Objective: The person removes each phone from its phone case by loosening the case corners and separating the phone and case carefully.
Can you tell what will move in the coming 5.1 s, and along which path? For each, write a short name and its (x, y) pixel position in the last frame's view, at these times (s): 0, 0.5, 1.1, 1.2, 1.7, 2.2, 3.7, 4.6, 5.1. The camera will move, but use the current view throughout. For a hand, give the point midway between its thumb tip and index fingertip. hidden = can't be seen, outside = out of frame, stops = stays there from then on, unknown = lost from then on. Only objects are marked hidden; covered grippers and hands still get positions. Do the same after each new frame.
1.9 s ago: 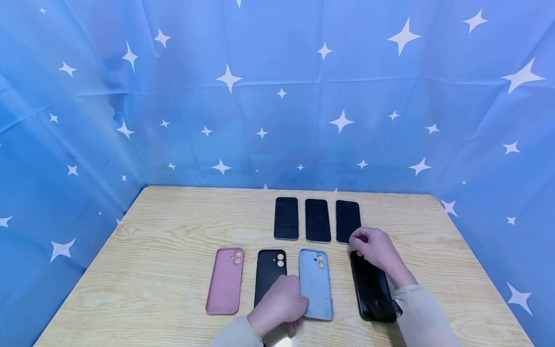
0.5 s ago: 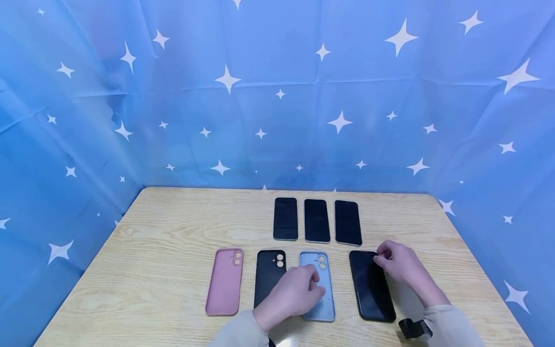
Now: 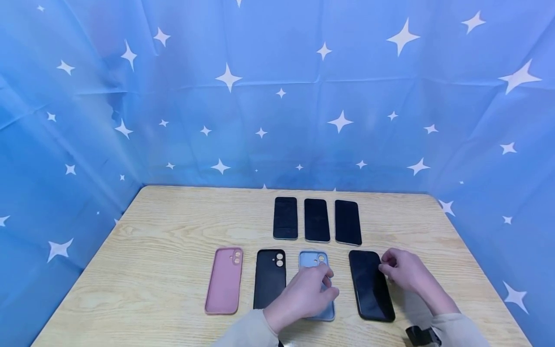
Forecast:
black-screen smartphone: (371, 285) (371, 285) (371, 285) (371, 285) (372, 281) (367, 271) (330, 250) (330, 253) (330, 255)
black phone case: (371, 286) (371, 286) (371, 286) (371, 286) (372, 282) (367, 272) (330, 251) (330, 254) (330, 256)
left hand: (344, 285) (351, 289) (354, 292) (353, 292) (350, 287) (344, 280) (329, 270) (328, 272) (328, 275)
right hand: (388, 265) (390, 275) (393, 276) (393, 276) (390, 268) (388, 256) (355, 231) (352, 223) (354, 226)

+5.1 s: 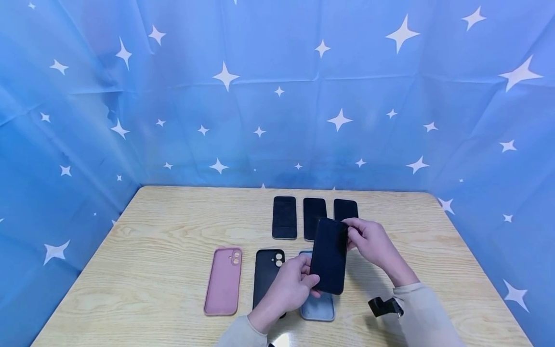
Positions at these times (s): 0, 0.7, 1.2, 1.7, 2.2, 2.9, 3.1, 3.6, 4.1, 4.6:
black-screen smartphone: (330, 255) (329, 254) (330, 253) (325, 252) (318, 243) (310, 231) (307, 229) stops
black phone case: (330, 256) (329, 255) (330, 254) (325, 253) (318, 244) (310, 232) (307, 230) stops
left hand: (327, 275) (324, 275) (326, 272) (323, 271) (317, 263) (308, 255) (305, 253) (306, 251) stops
right hand: (353, 225) (352, 225) (349, 223) (347, 221) (340, 230) (332, 249) (331, 253) stops

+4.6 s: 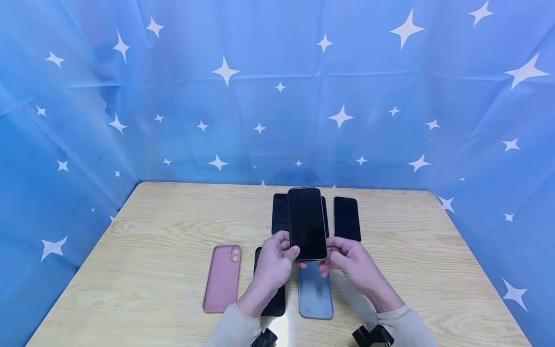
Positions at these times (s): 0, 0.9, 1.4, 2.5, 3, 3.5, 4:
black-screen smartphone: (307, 224) (304, 226) (307, 228) (316, 226) (318, 229) (320, 227) (330, 226)
right hand: (329, 253) (332, 253) (336, 257) (338, 252) (339, 255) (341, 249) (352, 247)

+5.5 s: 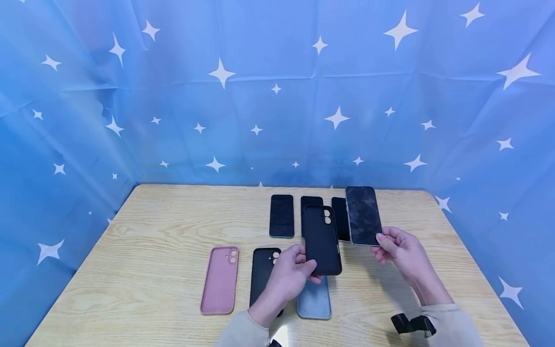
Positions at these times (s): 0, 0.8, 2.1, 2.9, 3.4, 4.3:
black-screen smartphone: (363, 216) (375, 219) (380, 222) stops
black phone case: (322, 241) (331, 247) (335, 251) (338, 255) (344, 262) (351, 274)
left hand: (323, 260) (330, 265) (334, 270) (340, 274) (345, 279) (354, 293)
right hand: (384, 236) (395, 237) (400, 236) (403, 239) (404, 235) (390, 228)

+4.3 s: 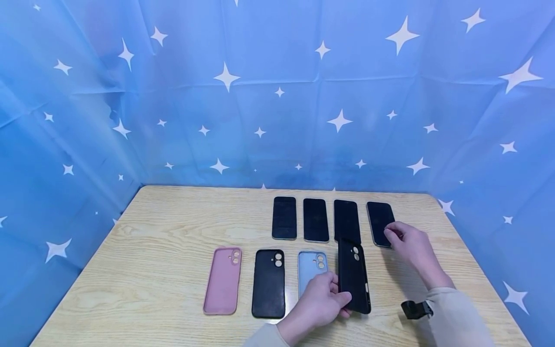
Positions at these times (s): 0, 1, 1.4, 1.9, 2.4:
black phone case: (353, 276) (356, 283) (358, 285) stops
left hand: (356, 295) (361, 300) (361, 307) (360, 314) (358, 310)
right hand: (393, 231) (385, 233) stops

